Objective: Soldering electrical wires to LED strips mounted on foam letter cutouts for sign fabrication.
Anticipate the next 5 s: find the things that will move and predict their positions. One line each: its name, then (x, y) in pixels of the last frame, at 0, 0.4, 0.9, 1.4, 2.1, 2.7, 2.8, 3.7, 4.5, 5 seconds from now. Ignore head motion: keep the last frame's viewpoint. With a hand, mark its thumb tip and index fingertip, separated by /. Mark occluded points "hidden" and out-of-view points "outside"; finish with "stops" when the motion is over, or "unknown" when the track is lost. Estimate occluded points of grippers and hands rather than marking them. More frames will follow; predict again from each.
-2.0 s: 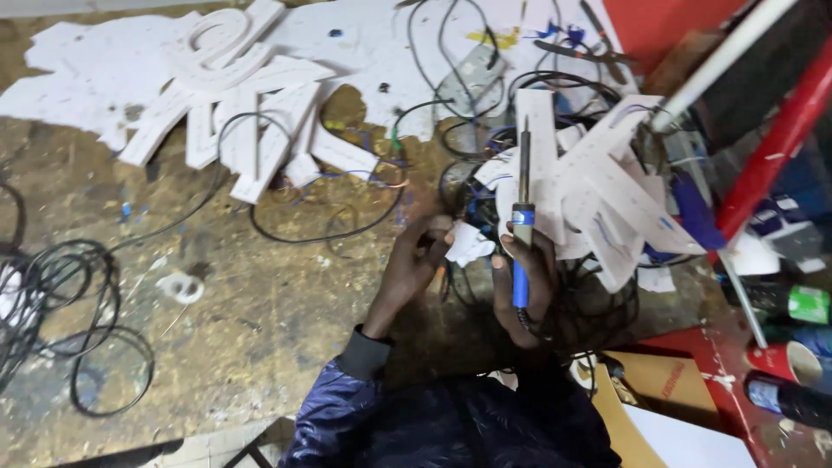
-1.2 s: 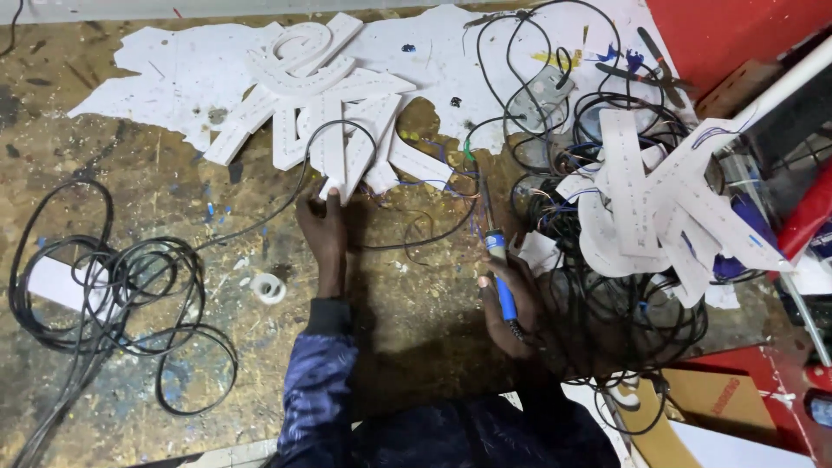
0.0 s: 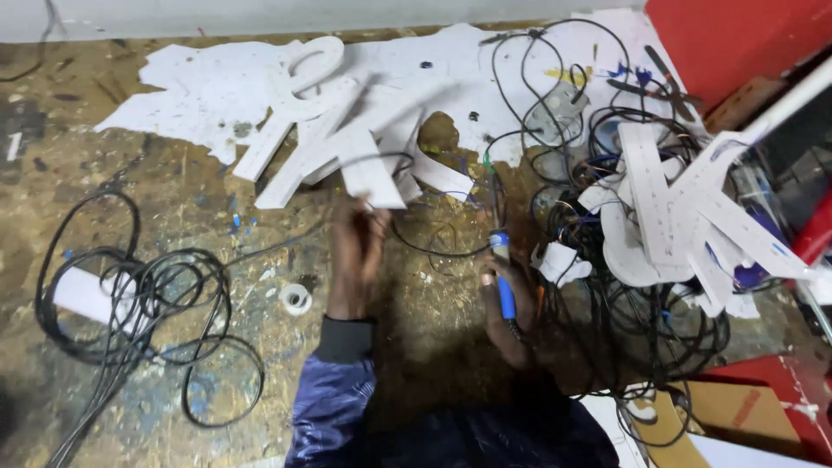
blue-handled soldering iron: (501, 250) (496, 213) (473, 198) (459, 293) (498, 246) (510, 252) (503, 253) (562, 229) (542, 282) (491, 322)
white foam letter k with LED strip: (345, 137) (373, 189) (379, 213) (365, 165) (400, 218) (409, 239) (399, 240) (452, 219) (432, 274) (401, 337)
long black power cable: (377, 156) (377, 156) (431, 225) (391, 308) (421, 339) (424, 355) (421, 346) (402, 318) (324, 244) (324, 244)
left hand: (367, 194)/(364, 191) (425, 305)/(428, 288) (435, 333)/(440, 318) (441, 265)/(424, 272) (477, 299)/(472, 307) (491, 369)/(473, 292) (488, 359)/(470, 294) (449, 303)/(451, 294) (389, 264)/(399, 254) (361, 319)/(352, 299)
right hand: (487, 279)/(483, 261) (461, 236)/(474, 237) (453, 229)/(454, 227) (438, 318)/(441, 318) (442, 278)/(471, 259) (470, 293)/(489, 282) (461, 296)/(486, 274) (493, 285)/(550, 245) (490, 329)/(520, 301) (470, 361)/(479, 350)

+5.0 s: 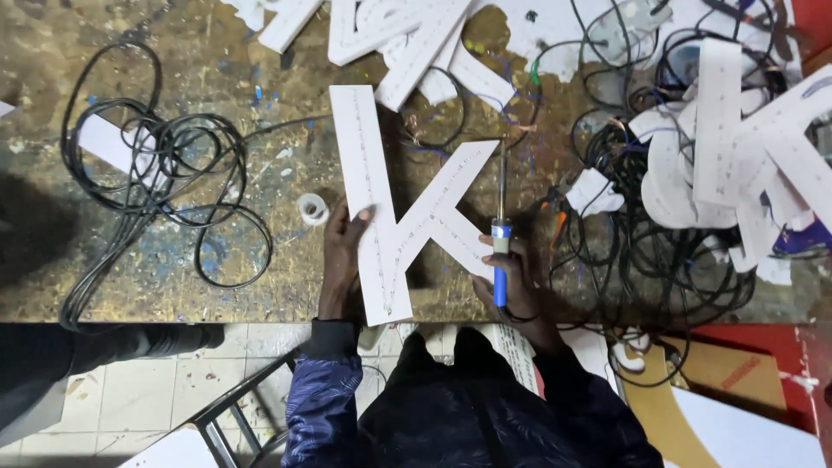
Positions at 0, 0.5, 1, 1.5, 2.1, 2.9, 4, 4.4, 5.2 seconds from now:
blue-handled soldering iron: (501, 235) (504, 253) (504, 255) (488, 220) (496, 206) (501, 208) (460, 195) (479, 192) (459, 202)
white foam letter k with LED strip: (406, 231) (426, 267) (435, 269) (413, 238) (400, 232) (407, 221) stops
small white solder spool: (312, 208) (312, 208) (312, 208) (312, 208) (315, 208) (369, 204) (391, 206) (339, 192) (325, 200)
left hand: (368, 209)/(363, 190) (385, 262)/(375, 237) (408, 271)/(389, 253) (396, 236)/(371, 212) (335, 214)/(299, 186) (393, 213)/(369, 179) (393, 220)/(381, 188) (355, 203)/(331, 176) (404, 248)/(419, 220)
right hand: (471, 271)/(483, 259) (477, 297)/(490, 276) (487, 296)/(492, 278) (461, 259)/(471, 239) (461, 242)/(477, 223) (457, 241)/(482, 222) (417, 237)/(447, 212) (446, 229)/(469, 213) (430, 236)/(443, 221)

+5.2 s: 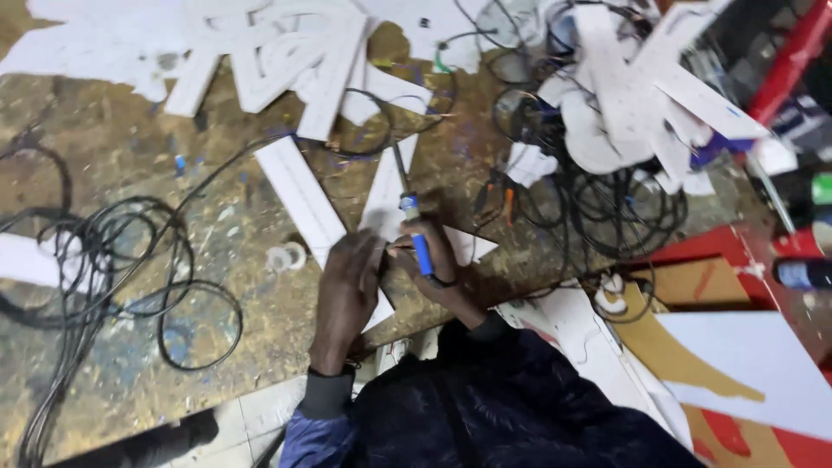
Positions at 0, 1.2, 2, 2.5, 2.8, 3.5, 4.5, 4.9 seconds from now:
blue-handled soldering iron: (411, 209) (431, 210) (407, 227) (396, 234) (393, 233) (423, 231) (407, 218) (406, 218)
white foam letter k with LED strip: (370, 234) (370, 234) (370, 234) (370, 234) (370, 234) (374, 277) (390, 284) (390, 284)
left hand: (372, 269)/(378, 237) (358, 270)/(360, 264) (355, 263)/(360, 255) (365, 265)/(366, 260) (375, 274)/(378, 273) (308, 241)/(309, 241) (316, 237)/(311, 239) (315, 242)/(312, 244)
right hand: (394, 249)/(402, 231) (417, 241)/(422, 228) (397, 261)/(401, 254) (389, 265)/(390, 259) (385, 265)/(387, 260) (413, 268)/(413, 254) (423, 216)/(418, 212) (423, 211)/(415, 211)

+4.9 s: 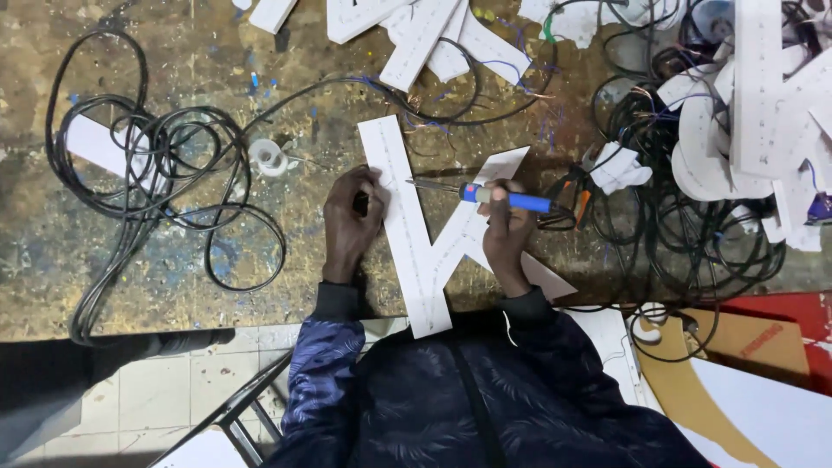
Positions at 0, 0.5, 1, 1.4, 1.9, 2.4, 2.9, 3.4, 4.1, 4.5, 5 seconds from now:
right hand: (498, 191)/(487, 188) (482, 184)/(472, 182) (484, 185)/(471, 184) (481, 184)/(472, 180) (484, 184)/(472, 182) stops

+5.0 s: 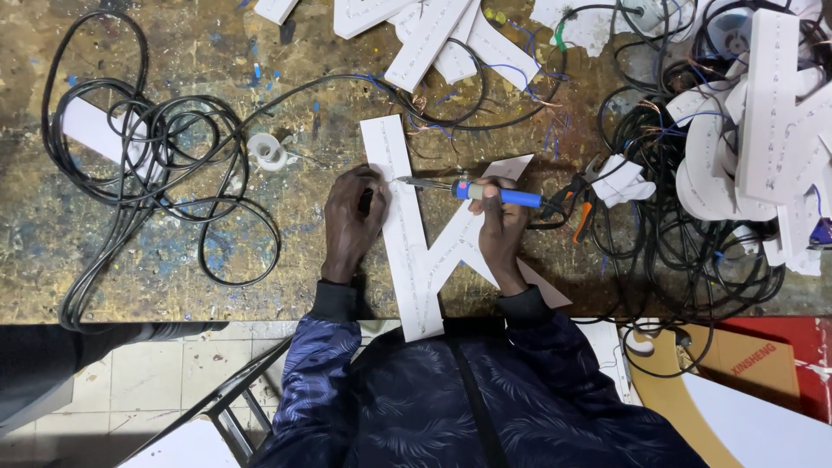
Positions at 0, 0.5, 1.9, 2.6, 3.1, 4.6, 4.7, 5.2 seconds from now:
blue-handled soldering iron: (469, 190) (475, 191) (524, 215) (521, 219) (522, 218) (546, 204) (554, 198) (577, 185)
left hand: (381, 189)/(378, 190) (380, 190)/(376, 191) (379, 183)/(375, 188) (372, 188)/(377, 188) (357, 196)/(373, 191) (394, 187)/(388, 187) (414, 194)/(410, 187) (494, 121)/(505, 92)
right hand: (490, 188)/(478, 184) (499, 186)/(483, 184) (553, 213)/(531, 206) (550, 217)/(526, 217) (552, 213)/(536, 214) (577, 207)/(554, 201) (583, 207)/(564, 198) (603, 203)/(587, 184)

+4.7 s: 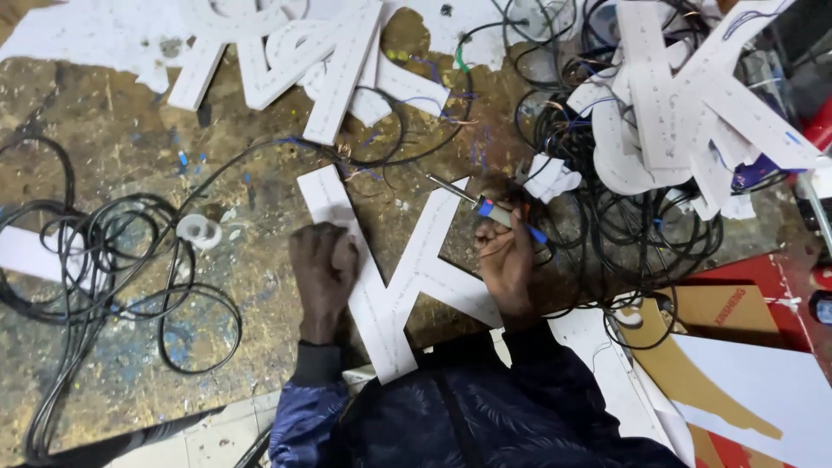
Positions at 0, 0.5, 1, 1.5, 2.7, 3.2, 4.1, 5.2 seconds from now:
blue-handled soldering iron: (491, 209) (509, 192) (503, 183) (518, 191) (473, 218) (449, 223) (390, 239) (438, 228)
white foam letter k with LED strip: (395, 289) (395, 289) (395, 289) (395, 289) (395, 289) (395, 289) (394, 302) (391, 306)
short blue wire: hidden hidden hidden (420, 115) (310, 203) stops
left hand: (352, 241)/(348, 235) (417, 152)/(420, 124) (421, 156)/(417, 134) (429, 127)/(432, 120) (322, 235)/(324, 237) (320, 244)/(322, 246) (341, 252)/(341, 251) (345, 242)/(345, 243)
right hand: (519, 211)/(500, 207) (536, 203)/(518, 188) (532, 192)/(512, 178) (546, 203)/(530, 189) (505, 225)/(483, 211) (478, 227)/(462, 214) (394, 269)/(385, 246) (465, 236)/(450, 229)

